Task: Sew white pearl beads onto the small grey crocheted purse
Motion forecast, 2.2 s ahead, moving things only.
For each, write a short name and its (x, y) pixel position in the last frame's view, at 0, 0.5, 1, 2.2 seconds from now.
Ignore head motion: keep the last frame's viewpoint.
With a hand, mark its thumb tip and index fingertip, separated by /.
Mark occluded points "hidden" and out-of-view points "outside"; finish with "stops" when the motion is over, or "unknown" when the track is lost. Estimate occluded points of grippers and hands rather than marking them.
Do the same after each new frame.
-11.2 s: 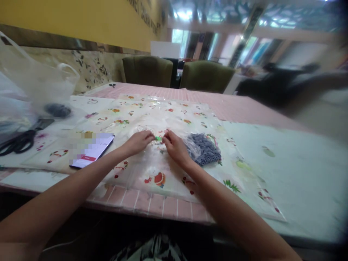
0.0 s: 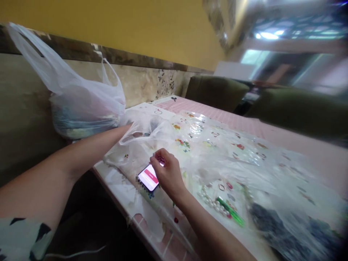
sewing needle with thin thread: (154, 154) (155, 153) (157, 153) (241, 223)
right hand: (153, 158)/(155, 162) (154, 157)/(156, 161) (156, 156)/(157, 160) (242, 223)/(242, 230)

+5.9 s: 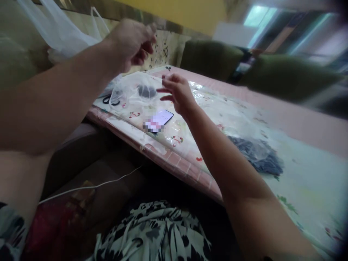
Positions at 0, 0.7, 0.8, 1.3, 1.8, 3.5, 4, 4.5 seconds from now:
sewing needle with thin thread: (164, 78) (162, 84) (162, 85) (161, 89) (166, 93) hidden hidden hidden
left hand: (157, 21)/(155, 39) (153, 57)/(153, 67) (149, 57)/(150, 67) (121, 60)/(117, 62) (134, 106)/(135, 104) unknown
right hand: (161, 78)/(165, 82) (151, 70)/(151, 78) (147, 73)/(149, 82) (161, 83)/(163, 88) (165, 97)/(165, 102) unknown

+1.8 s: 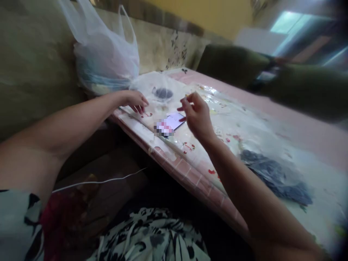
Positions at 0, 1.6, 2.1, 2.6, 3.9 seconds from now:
sewing needle with thin thread: (185, 96) hidden hidden hidden (271, 155)

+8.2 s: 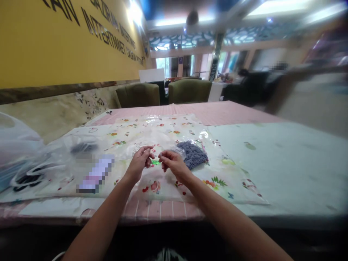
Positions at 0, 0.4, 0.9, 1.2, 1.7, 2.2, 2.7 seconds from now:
sewing needle with thin thread: (159, 156) (162, 146) (156, 162) (155, 159) (157, 156) (167, 143) (197, 149)
left hand: (152, 149)/(153, 149) (148, 141)/(150, 144) unknown
right hand: (159, 158)/(160, 158) (162, 149)/(163, 151) (158, 166)/(158, 168) (156, 164)/(156, 166) (158, 160)/(157, 161) (170, 143)/(169, 144) (197, 154)/(196, 156)

